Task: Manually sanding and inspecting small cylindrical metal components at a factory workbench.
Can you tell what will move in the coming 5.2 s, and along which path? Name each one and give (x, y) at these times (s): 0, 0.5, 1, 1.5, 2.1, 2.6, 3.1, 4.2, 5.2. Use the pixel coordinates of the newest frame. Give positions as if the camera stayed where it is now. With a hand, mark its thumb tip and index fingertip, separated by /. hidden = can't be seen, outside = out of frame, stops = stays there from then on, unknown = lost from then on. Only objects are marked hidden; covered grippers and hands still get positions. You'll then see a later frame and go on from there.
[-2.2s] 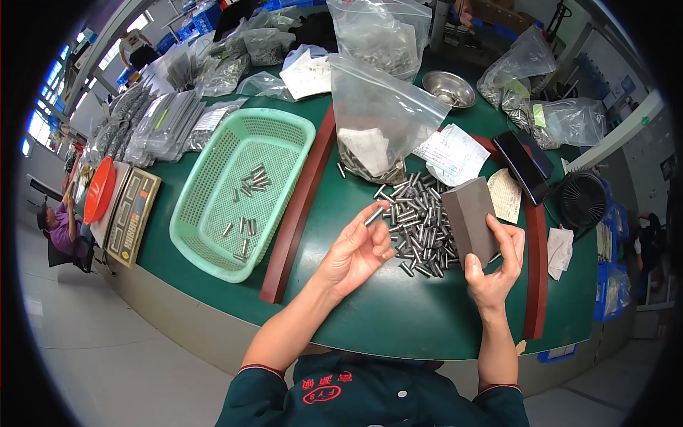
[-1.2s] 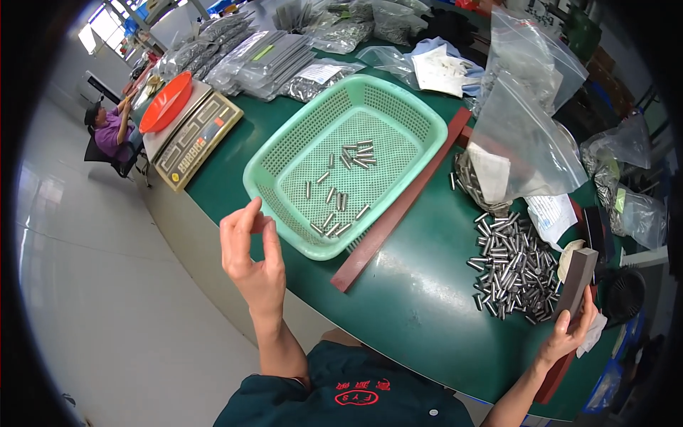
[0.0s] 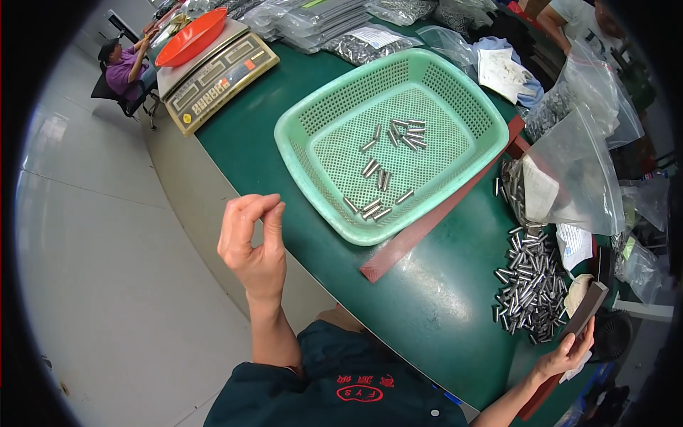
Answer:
gray-brown sanding block: (584, 312) (581, 308) (579, 309) (577, 313) (547, 320) (547, 320) (543, 319) (539, 320) (546, 319)
small steel pin: hidden hidden (382, 174) (407, 213) (500, 304) (503, 300) (498, 299) hidden (491, 278)
left hand: (276, 202)/(272, 200) (367, 165)/(380, 166) (371, 182)/(375, 170) (395, 222)/(400, 211) (490, 304)/(497, 296) (493, 297)/(501, 290) (487, 295)/(493, 290) (478, 270)/(479, 264) (480, 276)/(481, 269)
right hand: (569, 337)/(589, 319) (569, 332)/(590, 316) (566, 333)/(588, 315) (558, 338)/(584, 321) (520, 346)/(558, 325) (521, 348)/(557, 327) (515, 348)/(552, 326) (514, 352)/(547, 325) (521, 349)/(556, 326)

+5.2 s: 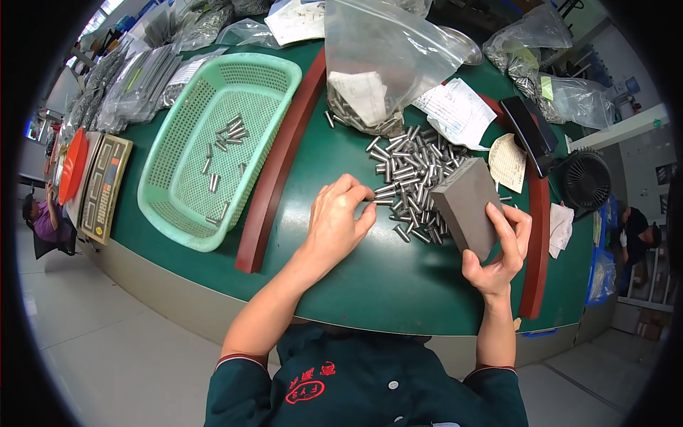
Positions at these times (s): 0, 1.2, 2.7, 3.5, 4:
gray-brown sanding block: (468, 206) (468, 206) (418, 238) (419, 235) (405, 253)
small steel pin: (382, 201) (380, 220) (381, 215) stops
left hand: (368, 206)/(365, 199) (366, 217)/(372, 208) (371, 219)/(377, 208) stops
right hand: (462, 252)/(485, 206) (459, 252)/(485, 205) (425, 279)/(431, 234) (420, 282)/(426, 241) (418, 284)/(423, 242)

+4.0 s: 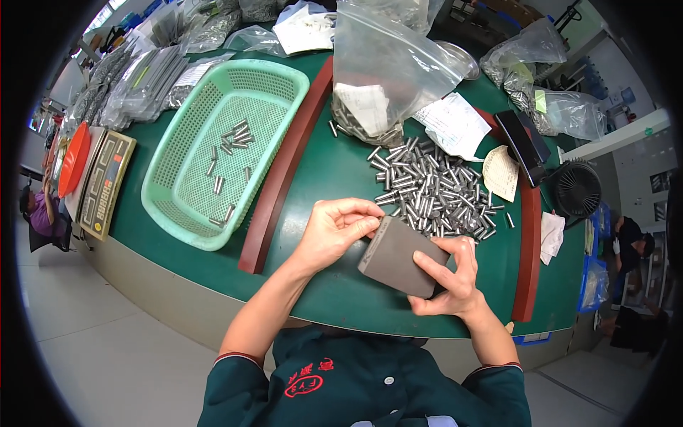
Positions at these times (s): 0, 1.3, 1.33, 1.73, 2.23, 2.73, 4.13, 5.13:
gray-brown sanding block: (402, 257) (420, 237) (409, 248) (411, 245) (414, 238) (414, 247) (489, 208) (489, 208)
small steel pin: (381, 220) (381, 222) (382, 222) (382, 221) (379, 222) (379, 220) (350, 194) (311, 168)
left hand: (371, 222)/(378, 213) (372, 223)/(377, 213) (372, 223)/(377, 213) (372, 224)/(379, 216) (369, 223)/(375, 214) (367, 220)/(371, 211) (337, 190)/(348, 189) (303, 173)/(313, 163)
right hand: (414, 287)/(420, 247) (412, 291)/(419, 247) (414, 290)/(422, 246) (418, 288)/(424, 245) (419, 281)/(429, 236) (418, 287)/(427, 246) (472, 246)/(503, 209) (478, 247)/(501, 208)

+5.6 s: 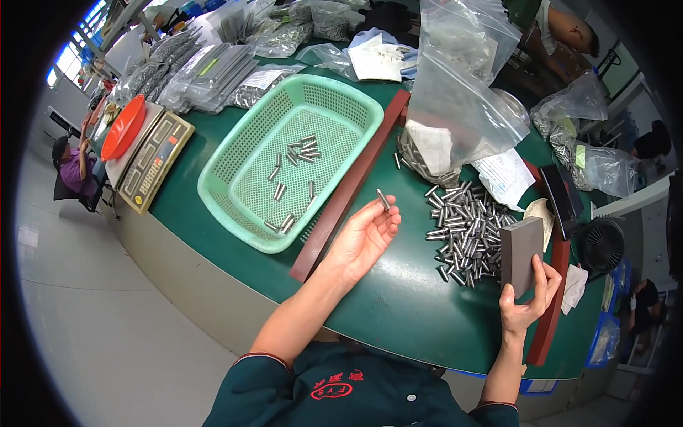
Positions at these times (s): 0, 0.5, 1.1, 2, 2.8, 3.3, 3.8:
gray-brown sanding block: (522, 255) (521, 254) (536, 253) (537, 251) (528, 248) (530, 251) hidden
small steel pin: (383, 200) (309, 180) hidden hidden hidden hidden hidden
small steel pin: hidden hidden hidden (432, 238) (424, 231) (417, 227) (410, 221)
left hand: (376, 203)/(385, 200) (320, 182)/(346, 167) (382, 205)/(389, 204) (422, 245)/(422, 239) (418, 235)/(416, 230) (407, 215)/(411, 214) (414, 222)/(419, 212)

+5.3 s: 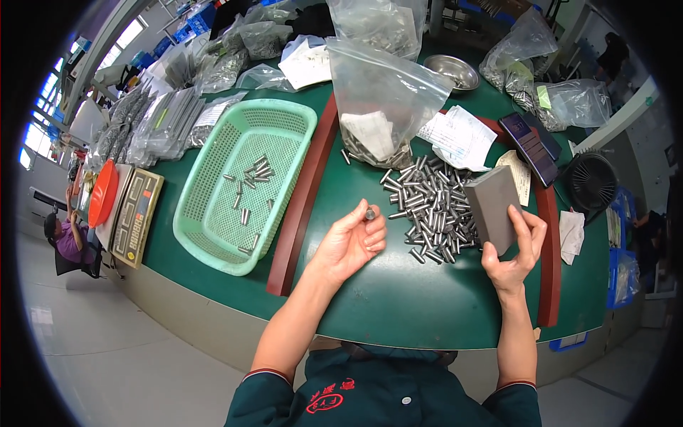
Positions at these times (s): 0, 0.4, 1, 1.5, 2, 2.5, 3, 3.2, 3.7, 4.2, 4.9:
gray-brown sanding block: (494, 209) (486, 181) (438, 220) (429, 230) (470, 193) (454, 197) (466, 190) (478, 191) (444, 200) (456, 190) (462, 195)
small steel pin: (370, 212) (404, 204) hidden hidden (420, 227) (412, 228) (413, 229) (409, 221) (419, 231) (416, 234) (412, 224)
left hand: (359, 198)/(365, 218) (390, 199)/(397, 201) (414, 222)/(423, 203) (416, 216)/(421, 209) (404, 217)/(417, 213) (375, 231)/(405, 214) (400, 222)/(411, 216) (395, 211)/(406, 211) (407, 226)/(417, 225) (403, 224)/(413, 223) (400, 216)/(410, 216)
right hand: (484, 247)/(508, 208) (477, 227)/(503, 182) (433, 264)/(453, 219) (428, 270)/(443, 227) (461, 232)/(486, 194) (447, 238)/(472, 199) (458, 224)/(481, 188) (468, 228)/(492, 191) (440, 242)/(459, 198) (446, 227)/(470, 189) (453, 236)/(480, 194)

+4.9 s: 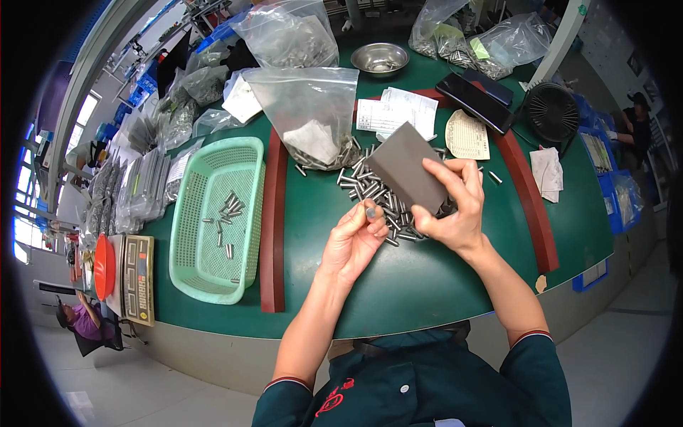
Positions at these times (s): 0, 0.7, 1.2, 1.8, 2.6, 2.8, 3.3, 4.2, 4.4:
gray-brown sanding block: (409, 170) (426, 157) (419, 161) (401, 195) (428, 171) (415, 185) (419, 180) (427, 172) (423, 175)
small steel pin: (370, 212) (364, 203) (370, 202) (354, 198) (363, 206) (358, 203) (358, 202) (377, 210) (376, 208)
left hand: (356, 208)/(367, 206) (352, 206)/(359, 200) (361, 206)/(362, 198) (351, 204)/(346, 196) (364, 214)/(355, 205) (357, 210)/(348, 202) (355, 208)/(347, 200) (375, 216)/(369, 207) (372, 215)/(366, 207)
right hand: (414, 211)/(424, 163) (426, 192)/(439, 152) (421, 202)/(433, 158) (407, 236)/(409, 189) (426, 209)/(440, 164) (416, 229)/(425, 178) unknown

